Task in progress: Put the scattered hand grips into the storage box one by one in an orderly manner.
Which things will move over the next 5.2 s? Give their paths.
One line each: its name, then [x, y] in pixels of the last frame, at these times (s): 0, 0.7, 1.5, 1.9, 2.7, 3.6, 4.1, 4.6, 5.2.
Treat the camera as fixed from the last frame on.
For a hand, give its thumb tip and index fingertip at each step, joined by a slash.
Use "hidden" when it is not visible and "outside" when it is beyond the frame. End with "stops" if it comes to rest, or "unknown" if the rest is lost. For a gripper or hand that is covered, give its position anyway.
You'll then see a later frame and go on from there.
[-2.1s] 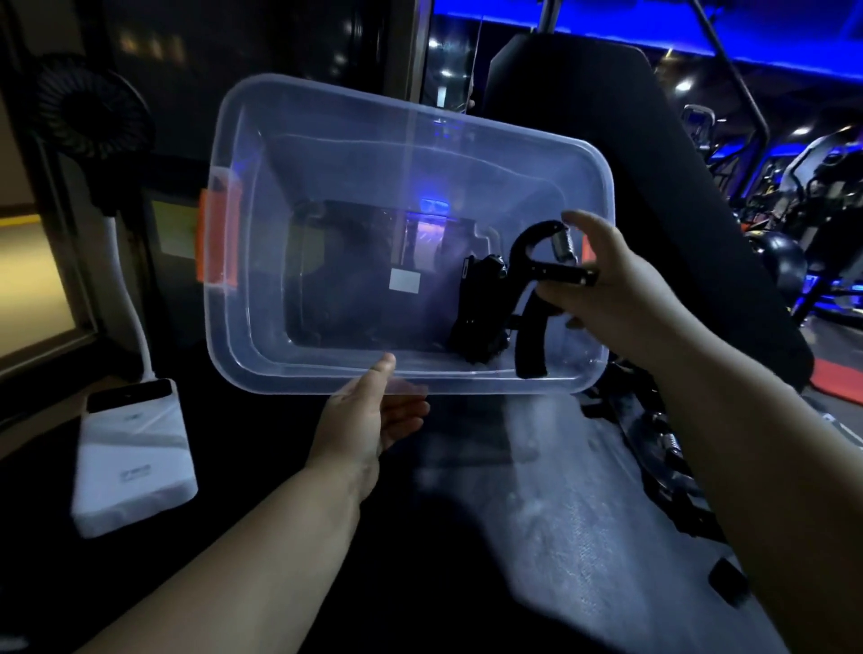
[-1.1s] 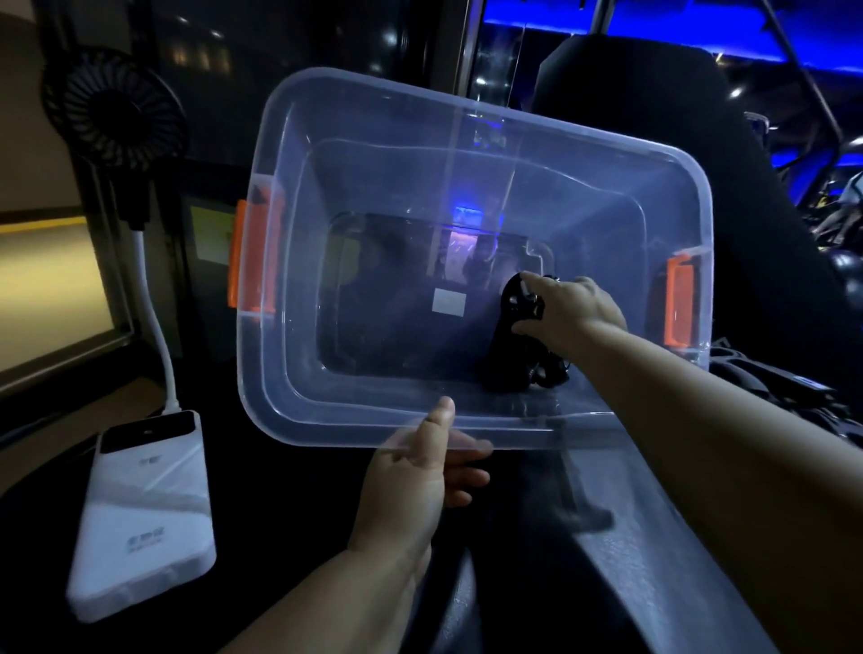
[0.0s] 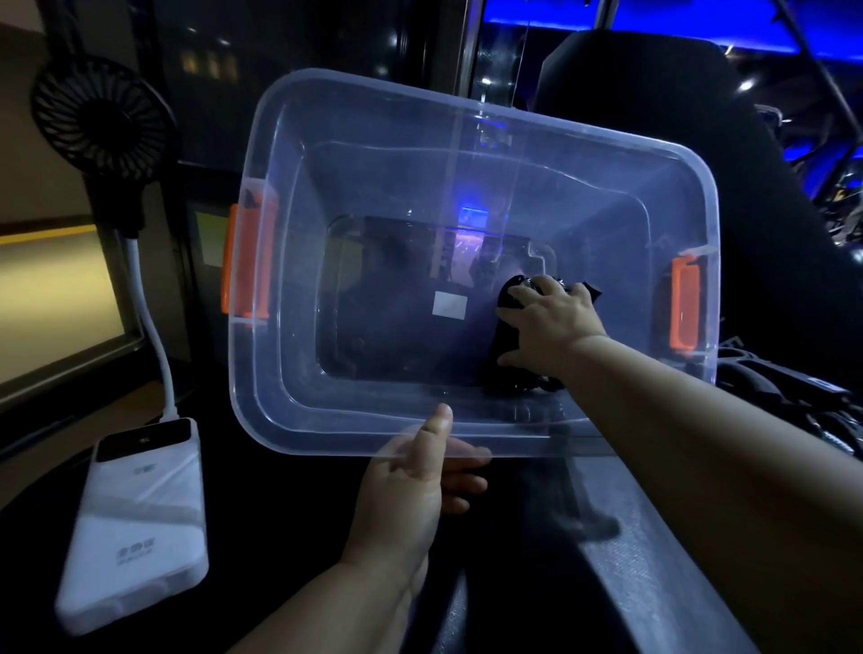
black spring hand grip: hidden hidden [770, 510] [775, 514] [744, 530] [757, 548] [761, 544] [794, 562] [820, 481]
right hand: [493, 354]/[497, 307] [539, 363]/[553, 325] [758, 489]/[788, 444] [752, 525]/[771, 450] [709, 553]/[706, 470] [763, 511]/[738, 445] [738, 484]/[743, 440] [764, 541]/[755, 539] [846, 494]/[822, 424]

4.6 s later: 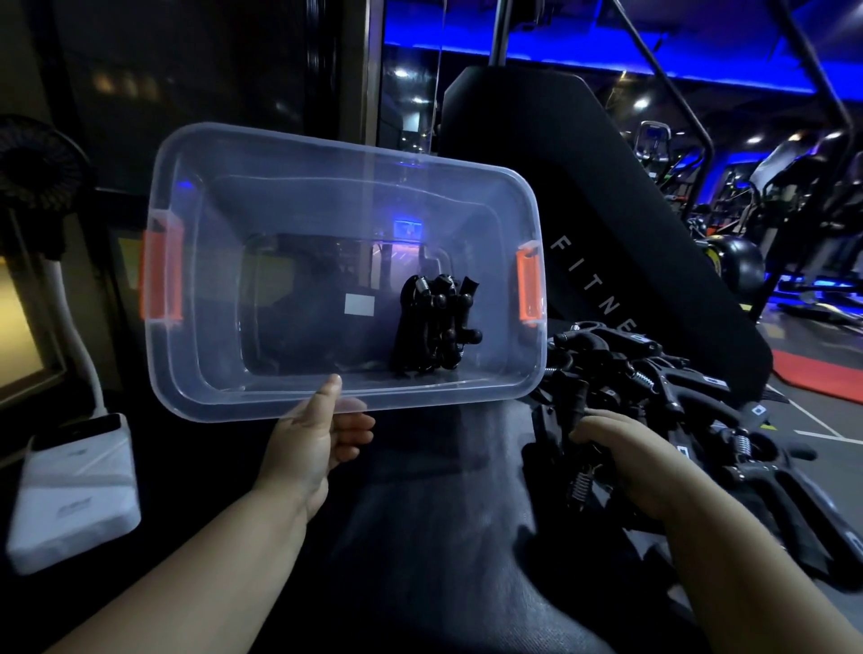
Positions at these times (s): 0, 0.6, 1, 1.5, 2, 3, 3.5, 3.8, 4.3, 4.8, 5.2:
black spring hand grip: [577, 452] [580, 391] [473, 322] [428, 328] [407, 330] [394, 328] [393, 327] [397, 326] stops
right hand: [561, 441]/[555, 441] [599, 399]/[574, 352] [473, 345]/[534, 262] [437, 338]/[441, 329] [415, 335]/[424, 328] [385, 361]/[375, 325] [384, 361]/[373, 332] [391, 362]/[384, 337] [390, 363]/[378, 330] [410, 336]/[415, 301] [567, 359]/[580, 338]

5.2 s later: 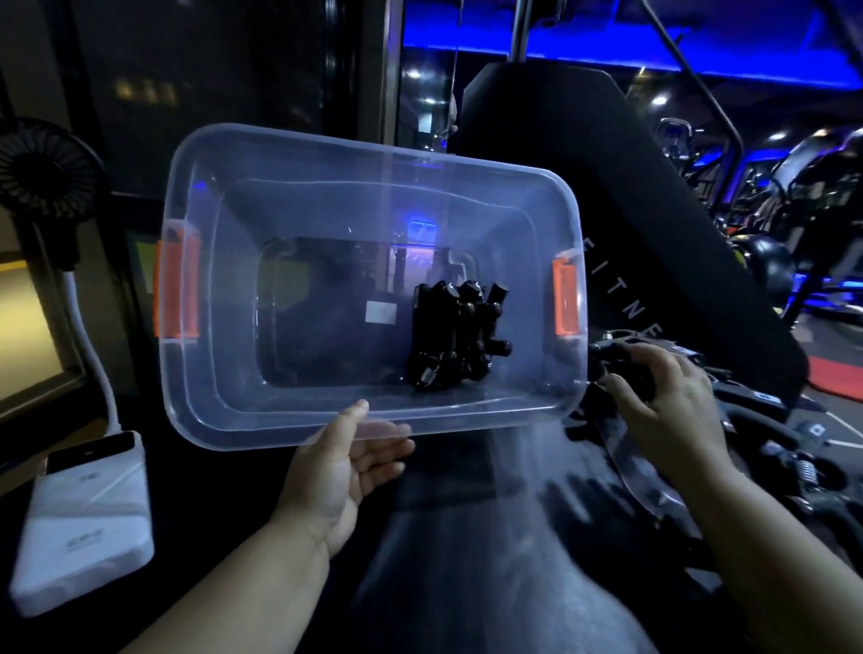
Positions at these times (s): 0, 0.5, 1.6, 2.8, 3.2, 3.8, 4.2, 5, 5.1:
black spring hand grip: hidden [636, 440] [628, 435] [608, 446] [617, 457] [620, 436] [539, 458] [533, 451] [527, 457]
right hand: [610, 376]/[623, 353] [627, 437]/[624, 408] [603, 427]/[614, 402] [582, 467]/[603, 426] [586, 478]/[616, 445] [577, 450]/[625, 407] [501, 492]/[548, 371] [518, 502]/[533, 421] [516, 512]/[523, 423]

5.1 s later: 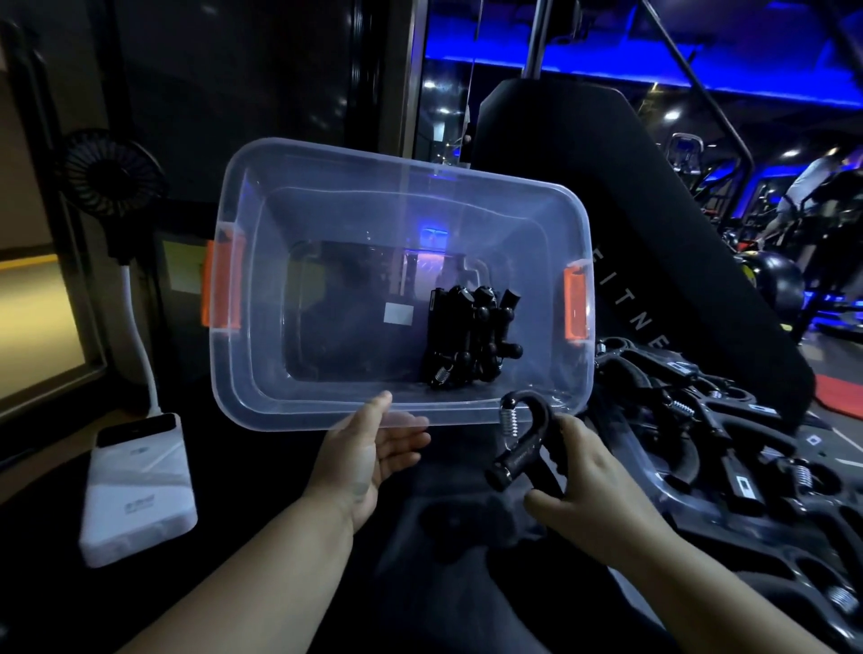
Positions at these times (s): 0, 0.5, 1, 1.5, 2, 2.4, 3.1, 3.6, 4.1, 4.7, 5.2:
black spring hand grip: [534, 448] [534, 391] [491, 329] [455, 333] [411, 333] [379, 381] [377, 382] [376, 379] [420, 335] [426, 333] [424, 339]
right hand: [524, 497]/[531, 417] [484, 406]/[525, 312] [462, 276]/[479, 288] [452, 287]/[445, 280] [424, 324]/[420, 307] [402, 354]/[394, 352] [385, 379]/[411, 385] [387, 370]/[416, 375] [427, 318]/[438, 305] [426, 323]/[450, 295] [408, 360]/[408, 316]

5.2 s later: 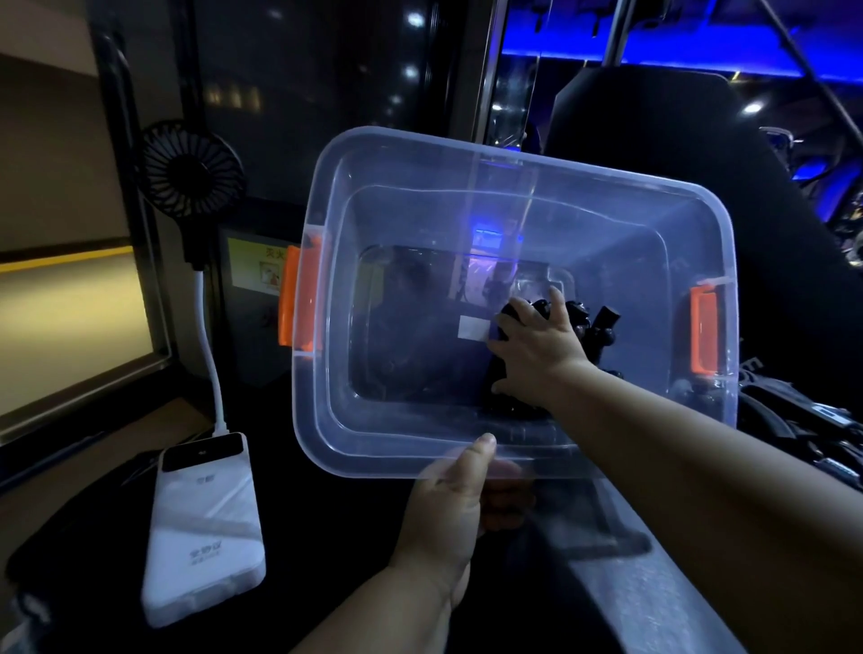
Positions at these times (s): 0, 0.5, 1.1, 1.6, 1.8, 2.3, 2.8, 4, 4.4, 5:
black spring hand grip: hidden hidden hidden hidden hidden hidden [803, 433] [759, 495] [764, 510] [695, 395]
right hand: [487, 383]/[487, 332] [479, 386]/[480, 332] [692, 396]/[692, 380] [793, 468]/[819, 451] [781, 436]/[824, 410] [741, 426]/[802, 403] [772, 437]/[813, 398] [746, 463]/[750, 445] [763, 545]/[763, 537] [674, 406]/[709, 384]

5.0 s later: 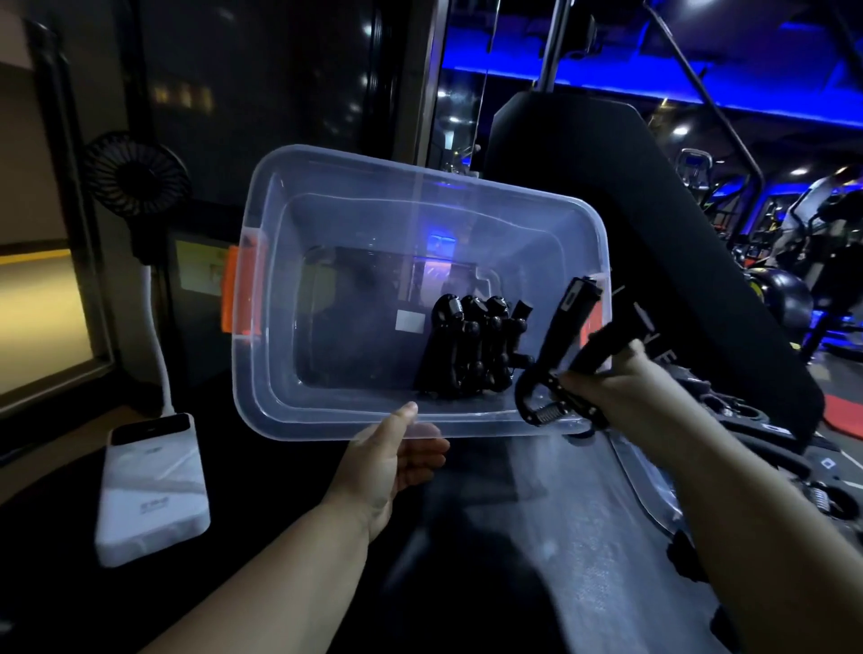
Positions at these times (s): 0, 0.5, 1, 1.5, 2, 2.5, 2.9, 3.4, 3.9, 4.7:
black spring hand grip: [569, 364] [458, 351] [428, 353] [422, 353] stops
black spring hand grip: hidden hidden hidden hidden hidden hidden [601, 429] [594, 434] [592, 438] [607, 499]
left hand: [416, 404]/[439, 432] [416, 406]/[438, 428] [418, 409]/[442, 432] [424, 410]/[448, 435] [443, 410]/[456, 437] [424, 411]/[466, 433] [423, 410]/[469, 432] [427, 402]/[468, 421] stops
right hand: [547, 371]/[577, 354] [452, 376]/[475, 348] [430, 363]/[449, 345] [418, 363]/[446, 349] [414, 367]/[450, 357] [539, 341]/[563, 364] [647, 398]/[642, 414] [594, 429]/[583, 415] [586, 442]/[574, 424] [601, 514]/[617, 525]

